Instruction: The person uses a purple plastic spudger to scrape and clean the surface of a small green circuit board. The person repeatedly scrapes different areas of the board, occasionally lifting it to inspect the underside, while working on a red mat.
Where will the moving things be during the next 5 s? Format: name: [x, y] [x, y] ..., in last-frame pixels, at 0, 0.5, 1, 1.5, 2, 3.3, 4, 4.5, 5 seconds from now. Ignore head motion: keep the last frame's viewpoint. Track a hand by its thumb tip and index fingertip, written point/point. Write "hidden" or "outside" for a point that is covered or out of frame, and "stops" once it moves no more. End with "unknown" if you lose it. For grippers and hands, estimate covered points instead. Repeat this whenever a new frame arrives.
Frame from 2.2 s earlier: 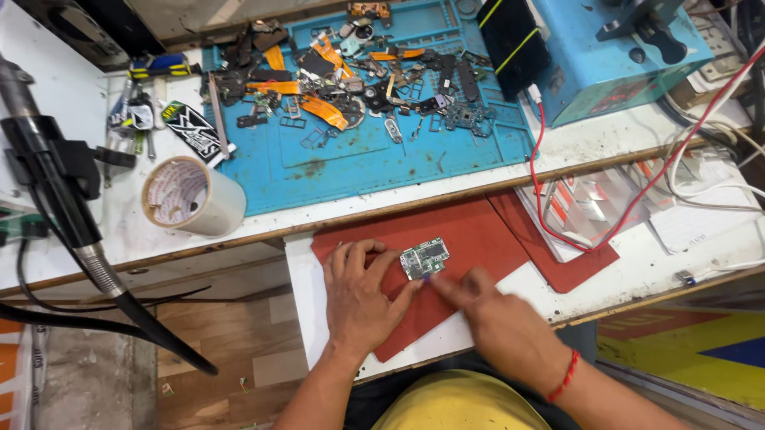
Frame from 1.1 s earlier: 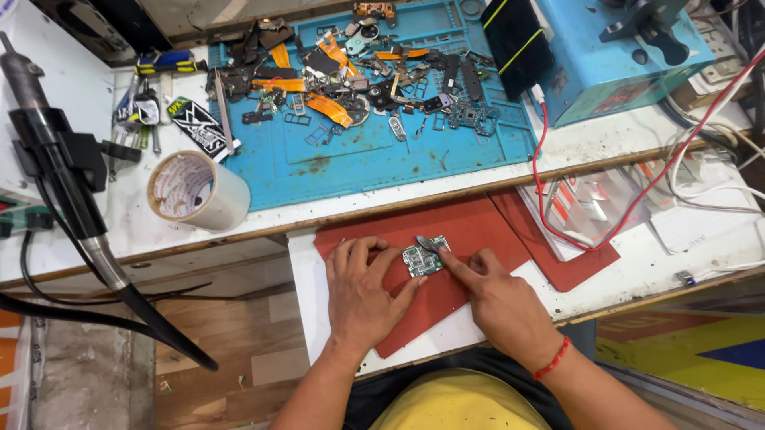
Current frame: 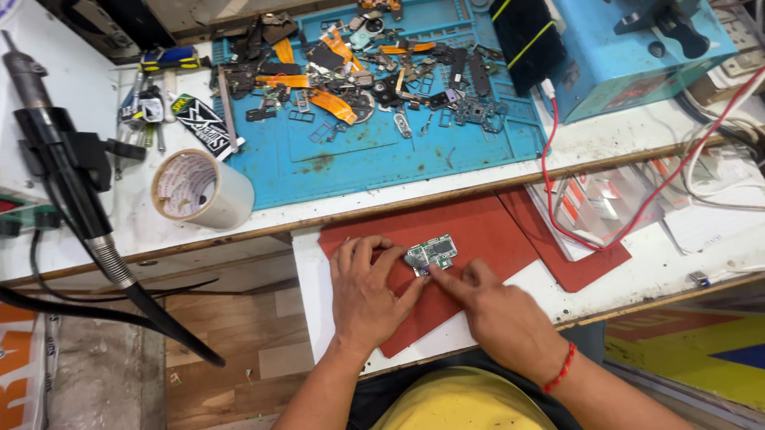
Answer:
purple toothbrush-like cleaning tool: [430, 272] [446, 265] [453, 246] [457, 246] [456, 248] [430, 283] [413, 283] [415, 322] [396, 309]
left hand: [423, 282]/[403, 251] [426, 283]/[403, 253] [428, 285]/[404, 254] [429, 287]/[405, 255] [429, 288]/[406, 258] [425, 289]/[402, 255] [418, 286]/[431, 277] [414, 298]/[450, 313] [378, 319]/[399, 299]
right hand: [473, 302]/[431, 262] [487, 302]/[449, 257] [485, 283]/[459, 243] [491, 275]/[464, 241] [491, 279]/[460, 245] [473, 315]/[432, 279] [431, 321]/[422, 287] [446, 280]/[429, 261] [449, 239]/[428, 237]

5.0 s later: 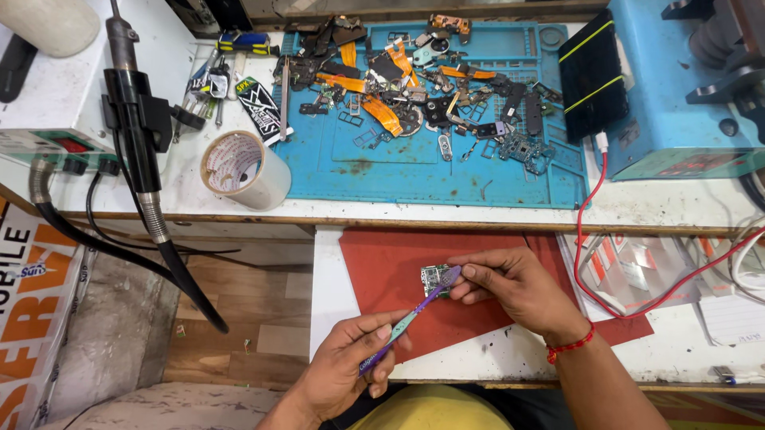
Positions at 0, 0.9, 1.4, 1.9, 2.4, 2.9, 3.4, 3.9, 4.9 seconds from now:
purple toothbrush-like cleaning tool: [403, 325] [401, 312] [421, 293] [418, 318] [424, 336] [437, 302] [414, 312] [404, 298] [419, 311]
left hand: [384, 330]/[408, 315] [381, 341]/[396, 309] [395, 347]/[403, 312] [405, 359]/[410, 318] [409, 364]/[413, 324] [424, 342]/[420, 328] [397, 365]/[404, 322] [387, 345]/[401, 306] [390, 346]/[402, 308]
right hand: [470, 268]/[450, 261] [461, 299]/[459, 256] [449, 304]/[460, 261] [448, 306]/[458, 266] [455, 304]/[458, 266] [458, 298]/[461, 260] [459, 307]/[457, 266] [445, 303]/[455, 265] [449, 302]/[455, 264]

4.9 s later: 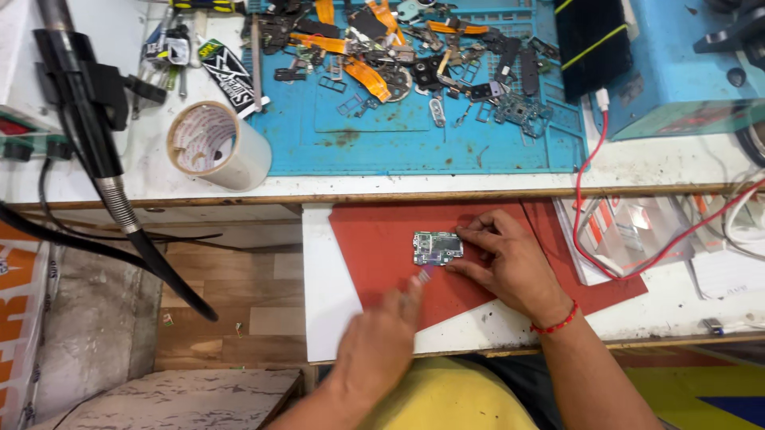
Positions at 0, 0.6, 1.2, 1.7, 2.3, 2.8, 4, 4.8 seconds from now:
purple toothbrush-like cleaning tool: [421, 278] [475, 294] [461, 254] [443, 263] [454, 253] [465, 260] [448, 277] [448, 269]
small green circuit board: [438, 247] [437, 245] [435, 262] [431, 256] stops
left hand: [393, 314]/[404, 276] [453, 313]/[449, 308] [433, 283]/[412, 251] [431, 281]/[407, 252] [431, 287]/[411, 245] [431, 290]/[408, 245] [430, 283]/[413, 250] [427, 285]/[410, 253]
right hand: [452, 268]/[458, 229] [474, 302]/[461, 294] [487, 295]/[467, 248] [478, 302]/[445, 255] [488, 298]/[464, 253] [496, 309]/[472, 256] [482, 320]/[450, 267] [487, 313]/[452, 263]

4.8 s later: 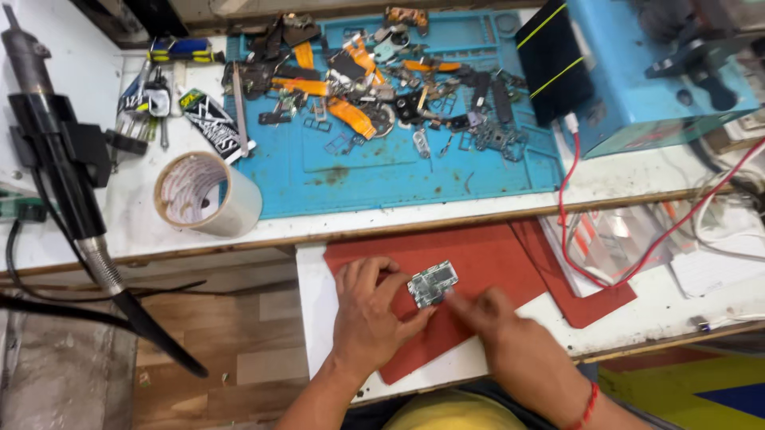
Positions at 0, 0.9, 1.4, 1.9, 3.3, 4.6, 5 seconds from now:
purple toothbrush-like cleaning tool: [446, 295] [435, 306] [450, 284] [456, 273] [448, 277] [445, 309] [461, 283]
left hand: [429, 315]/[408, 284] [429, 315]/[409, 268] [427, 316]/[404, 284] [428, 316]/[404, 287] [429, 318]/[409, 278] stops
right hand: [490, 336]/[449, 289] [483, 344]/[436, 297] [489, 330]/[455, 276] [489, 311]/[465, 266] [486, 310]/[454, 269] [476, 348]/[446, 303] [491, 323]/[464, 275]

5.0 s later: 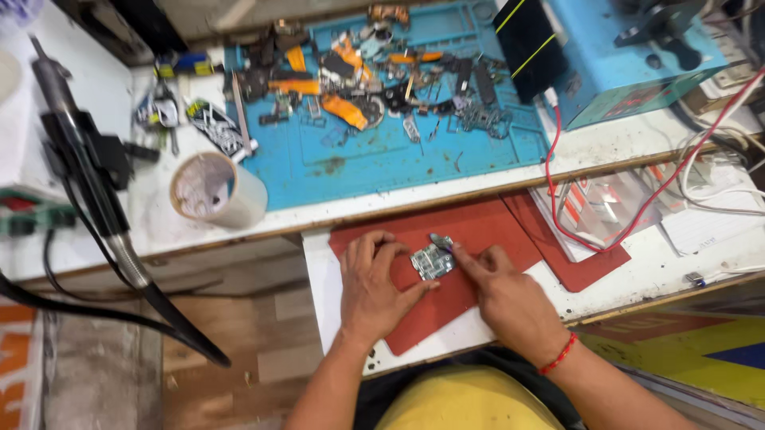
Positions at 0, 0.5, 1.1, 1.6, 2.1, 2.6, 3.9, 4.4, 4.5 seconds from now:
purple toothbrush-like cleaning tool: [454, 251] [444, 264] [454, 264] [454, 243] [464, 247] [447, 262] [459, 240] [460, 235] [438, 272]
small green circuit board: [434, 260] [438, 251] stops
right hand: [486, 286]/[457, 243] [484, 297]/[445, 258] [499, 303]/[455, 256] [493, 284]/[459, 238] [503, 287]/[468, 239] [496, 299]/[447, 254] [491, 277]/[463, 234] [485, 272]/[462, 231] [477, 305]/[435, 263]

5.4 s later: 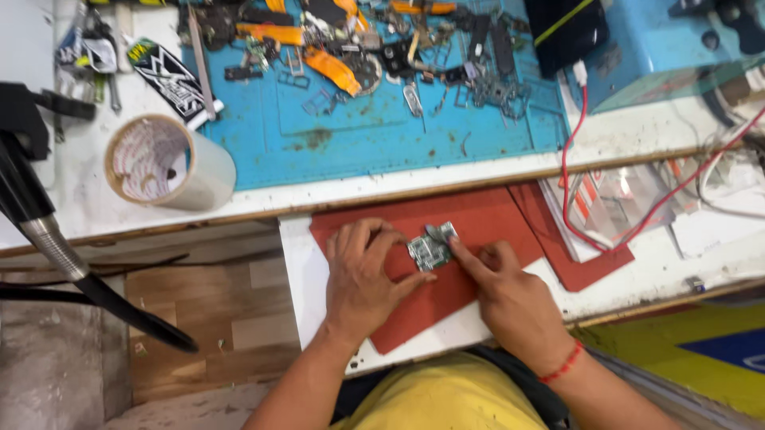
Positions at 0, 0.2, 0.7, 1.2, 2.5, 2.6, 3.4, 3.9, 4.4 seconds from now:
purple toothbrush-like cleaning tool: [451, 244] [453, 234] [453, 231] [462, 234] [444, 264] [441, 265] [444, 238] [427, 252] [404, 281]
left hand: [428, 282]/[400, 244] [426, 280]/[400, 243] [428, 279]/[404, 243] [427, 277]/[404, 247] [428, 278]/[407, 242] [427, 276]/[405, 239] [429, 279]/[406, 240] [444, 258]/[443, 239] [402, 245]/[424, 277]
right hand: [492, 286]/[459, 240] [492, 276]/[458, 232] [491, 268]/[458, 225] [495, 281]/[469, 229] [487, 300]/[445, 256] [486, 303]/[444, 256] [484, 271]/[449, 231] [452, 276]/[447, 240] [428, 238]/[398, 181]

